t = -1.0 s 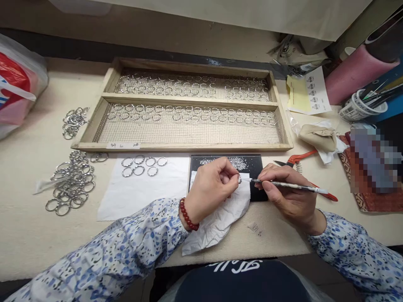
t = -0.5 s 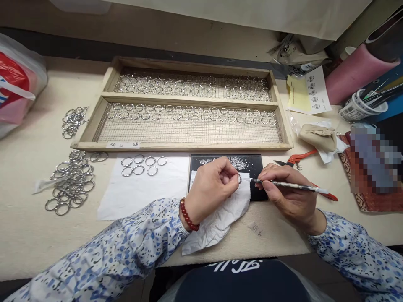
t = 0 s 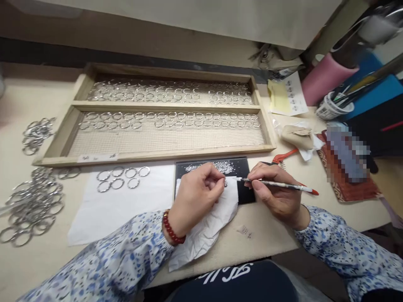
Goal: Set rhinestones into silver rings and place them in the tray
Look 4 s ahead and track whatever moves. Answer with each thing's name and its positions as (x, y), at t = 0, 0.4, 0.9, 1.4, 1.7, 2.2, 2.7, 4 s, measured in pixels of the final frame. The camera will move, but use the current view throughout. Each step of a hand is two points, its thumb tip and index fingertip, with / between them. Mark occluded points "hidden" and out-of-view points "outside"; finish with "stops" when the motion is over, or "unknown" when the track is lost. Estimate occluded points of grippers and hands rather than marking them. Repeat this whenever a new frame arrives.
patterned rhinestone picker pencil: (277, 184) (319, 172) (308, 171) stops
smartphone: (347, 156) (347, 156) (347, 156) (347, 156) (347, 156) (348, 154) (368, 194) (363, 194)
right hand: (254, 184)/(250, 180) (314, 170)/(301, 157) (364, 149)/(357, 135) (351, 143)/(345, 133) (356, 140)/(352, 131) (334, 167)/(348, 160) (351, 205)/(365, 195) (346, 210)/(364, 198)

